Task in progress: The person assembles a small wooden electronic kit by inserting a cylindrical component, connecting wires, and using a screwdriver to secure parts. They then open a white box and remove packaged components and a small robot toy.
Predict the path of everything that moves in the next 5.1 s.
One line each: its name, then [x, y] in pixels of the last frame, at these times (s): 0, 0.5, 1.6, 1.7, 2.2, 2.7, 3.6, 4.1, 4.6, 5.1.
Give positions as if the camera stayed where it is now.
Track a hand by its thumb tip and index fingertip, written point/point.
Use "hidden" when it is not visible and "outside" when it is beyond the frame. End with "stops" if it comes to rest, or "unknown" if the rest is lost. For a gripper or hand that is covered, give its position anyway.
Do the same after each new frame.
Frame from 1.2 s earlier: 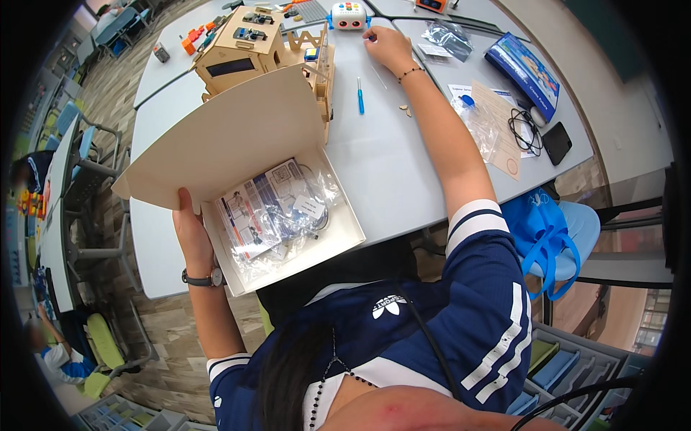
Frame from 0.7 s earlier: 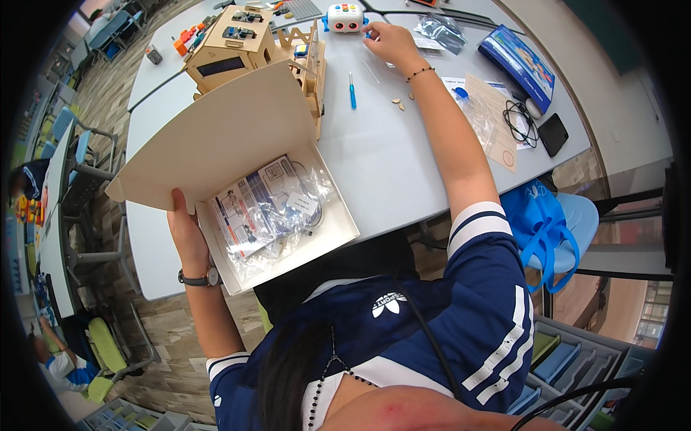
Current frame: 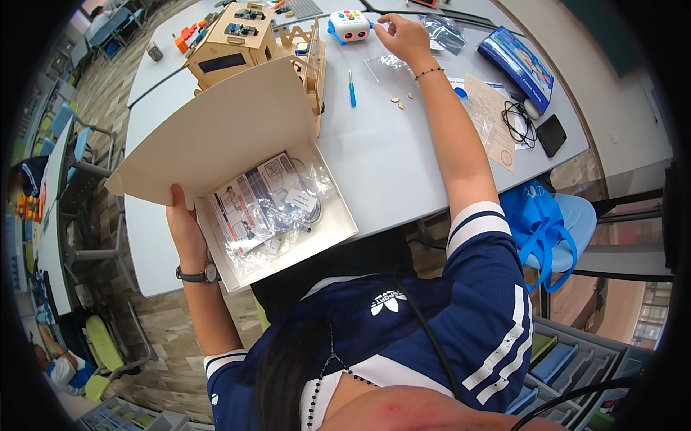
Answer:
white cardboard box with packaged parts: [253, 183] [252, 182] [252, 184] [252, 185] [249, 182] [242, 173] [237, 184] stops
wooden model house: [257, 47] [257, 47] [257, 47] [257, 47] [258, 47] [234, 38] [246, 50] stops
small blue screwdriver: [352, 91] [352, 91] [352, 91] [352, 91] [352, 91] [352, 91] [352, 91] [362, 126] [389, 167] [399, 164]
left hand: [171, 185]/[184, 169] [171, 185]/[182, 168] [169, 187]/[178, 171] [169, 187]/[178, 172] [167, 187]/[177, 171] [167, 188]/[174, 174] [166, 198]/[174, 182] stops
right hand: [375, 28]/[380, 26] [406, 5]/[408, 8] [414, 67]/[413, 63] [413, 70]/[412, 65] [328, 138]/[313, 94] [280, 143]/[259, 96] [310, 140]/[297, 121] [353, 177]/[355, 156] [401, 179]/[400, 171] [417, 169]/[416, 158]

